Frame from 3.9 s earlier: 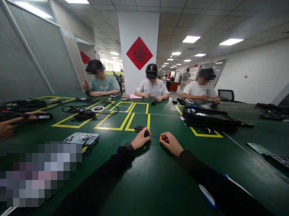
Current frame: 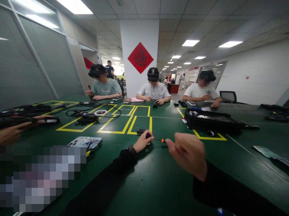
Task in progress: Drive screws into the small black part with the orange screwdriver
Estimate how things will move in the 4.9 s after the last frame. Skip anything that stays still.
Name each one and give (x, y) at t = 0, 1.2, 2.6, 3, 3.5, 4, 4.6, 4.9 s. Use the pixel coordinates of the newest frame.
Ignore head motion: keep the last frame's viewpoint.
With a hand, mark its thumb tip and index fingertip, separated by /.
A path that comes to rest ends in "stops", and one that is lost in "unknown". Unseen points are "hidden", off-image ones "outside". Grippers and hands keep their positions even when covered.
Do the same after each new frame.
small black plastic part: (148, 136) (149, 141) (149, 141) (149, 138) (149, 138) (150, 138) (148, 137) (154, 142)
left hand: (154, 138)/(153, 137) (152, 135)/(152, 137) (151, 133)/(152, 134) (154, 138)/(153, 135) (155, 139)/(153, 138) (155, 140)/(153, 137) (153, 138)/(152, 137) (156, 145)/(156, 142)

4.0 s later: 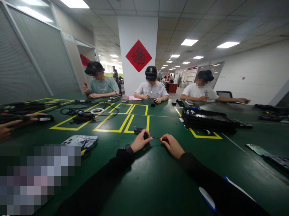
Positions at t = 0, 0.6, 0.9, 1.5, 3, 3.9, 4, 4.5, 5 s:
orange and black screwdriver: (162, 139) (163, 139) (163, 140) (162, 141) (163, 145) stops
small black plastic part: (146, 136) (144, 135) (150, 140) (145, 137) (170, 136) (225, 138) stops
left hand: (152, 138)/(150, 136) (150, 136)/(149, 135) (153, 143)/(153, 140) (147, 128)/(150, 127) (157, 138)/(155, 138) (152, 139)/(152, 136) (153, 139)/(152, 135) (158, 139)/(158, 134) (162, 142)/(161, 134)
right hand: (164, 142)/(162, 139) (165, 141)/(164, 139) (165, 142)/(166, 141) (160, 144)/(158, 138) (169, 138)/(169, 133) (226, 141)/(225, 136) (226, 139)/(227, 134) (171, 143)/(168, 139) (168, 137)/(167, 137)

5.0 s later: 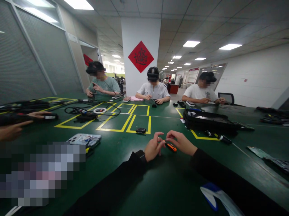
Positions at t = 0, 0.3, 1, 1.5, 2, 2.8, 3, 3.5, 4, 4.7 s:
orange and black screwdriver: (167, 144) (167, 144) (167, 144) (167, 144) (167, 144) (167, 144) (167, 144) (167, 144) (164, 141) (164, 138)
small black plastic part: (140, 131) (140, 131) (140, 131) (140, 131) (140, 131) (140, 131) (140, 131) (141, 130) (144, 133) (156, 140)
left hand: (164, 142)/(163, 134) (172, 155)/(171, 139) (171, 154)/(172, 142) (171, 152)/(172, 143) (171, 152)/(172, 144) (171, 152)/(172, 144) (170, 152)/(172, 144) (146, 130)/(141, 122) (146, 136)/(146, 131) (157, 144)/(158, 136)
right hand: (170, 137)/(169, 137) (228, 136)/(229, 135) (230, 140)/(231, 140) (229, 140)/(230, 140) (229, 140)/(230, 140) (228, 139)/(229, 140) (228, 140)/(229, 140) (236, 135)/(236, 132) (166, 145)/(166, 141) (159, 144)/(163, 143)

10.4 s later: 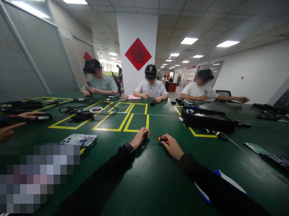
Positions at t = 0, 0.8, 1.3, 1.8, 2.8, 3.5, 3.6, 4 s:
left hand: (147, 130)/(149, 132) (147, 131)/(150, 132) (147, 137)/(150, 133) stops

